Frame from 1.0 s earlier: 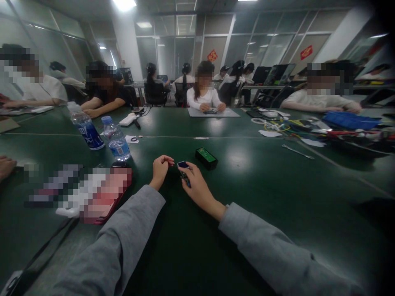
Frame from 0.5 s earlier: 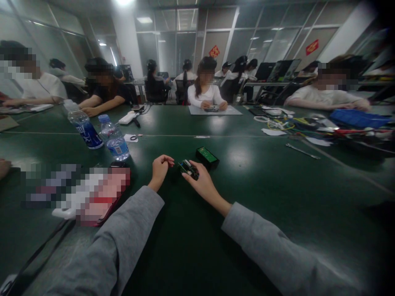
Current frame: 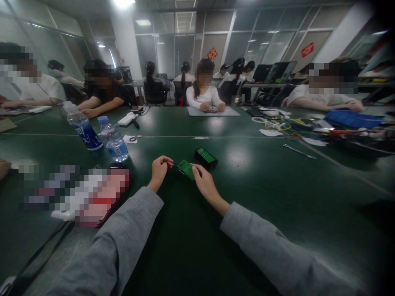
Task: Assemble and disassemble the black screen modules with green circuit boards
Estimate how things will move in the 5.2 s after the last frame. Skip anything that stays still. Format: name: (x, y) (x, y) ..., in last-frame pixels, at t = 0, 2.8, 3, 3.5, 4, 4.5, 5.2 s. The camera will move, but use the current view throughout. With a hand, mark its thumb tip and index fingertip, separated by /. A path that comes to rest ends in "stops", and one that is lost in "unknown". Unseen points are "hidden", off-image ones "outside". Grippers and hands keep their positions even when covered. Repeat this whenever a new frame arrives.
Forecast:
green circuit board with screen: (186, 169) (319, 205) (239, 191) (186, 171) stops
black module casing: hidden (314, 209) (237, 195) (185, 174) stops
right hand: (193, 167)/(190, 165) (315, 208)/(316, 199) (241, 197)/(239, 183) (190, 180)/(190, 165) (188, 181)/(188, 167) stops

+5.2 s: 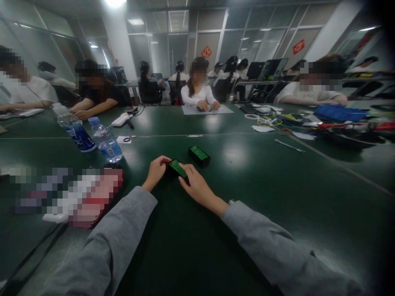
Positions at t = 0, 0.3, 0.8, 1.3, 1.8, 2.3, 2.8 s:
left hand: (164, 165)/(171, 162) (164, 165)/(171, 162) (164, 165)/(171, 162) (173, 158)/(174, 158) stops
right hand: (181, 178)/(179, 163) (181, 178)/(179, 166) (182, 179)/(181, 164) (180, 180)/(184, 162) (180, 180)/(185, 161) (189, 173)/(188, 161) (189, 174)/(188, 160)

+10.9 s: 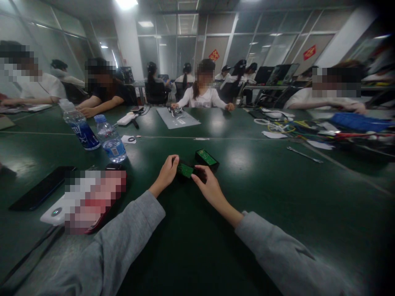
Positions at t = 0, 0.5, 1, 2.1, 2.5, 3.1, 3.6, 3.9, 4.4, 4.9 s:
green circuit board with screen: (186, 171) hidden hidden hidden hidden (192, 162) stops
black module casing: (187, 169) (189, 170) (188, 170) (192, 167) (189, 162) (181, 171) stops
left hand: (177, 157)/(179, 157) (177, 157)/(180, 158) (175, 156)/(177, 156) (179, 159)/(183, 157) (173, 155)/(177, 155) (166, 153)/(172, 154) (175, 156)/(175, 155) (179, 162)/(177, 155) (180, 161)/(179, 157) (177, 160)/(179, 159)
right hand: (193, 176)/(195, 167) (191, 178)/(196, 165) (195, 181)/(192, 167) (192, 180)/(194, 163) (192, 180)/(193, 160) (185, 186)/(185, 169) (183, 186)/(185, 170) (184, 185)/(184, 171) (189, 179)/(189, 168) (196, 175)/(195, 164)

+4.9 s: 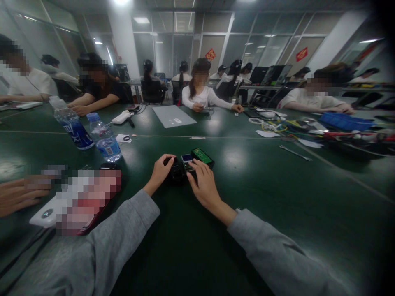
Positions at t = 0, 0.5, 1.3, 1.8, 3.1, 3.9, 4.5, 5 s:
right hand: (191, 173)/(190, 163) (204, 168)/(208, 157) (203, 169)/(205, 157) (205, 167)/(208, 157) (209, 166)/(209, 155) (208, 163)/(211, 151) (204, 165)/(206, 154) (205, 164)/(208, 155)

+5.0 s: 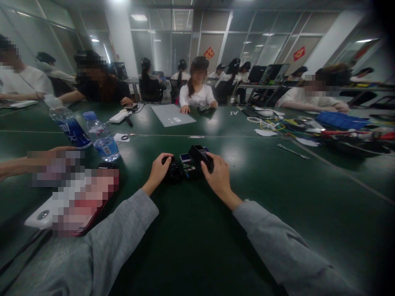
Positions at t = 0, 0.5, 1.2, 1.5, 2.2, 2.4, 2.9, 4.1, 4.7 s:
right hand: (203, 163)/(207, 154) (202, 165)/(204, 157) (202, 166)/(203, 159) (202, 165)/(203, 159) (199, 166)/(199, 158) stops

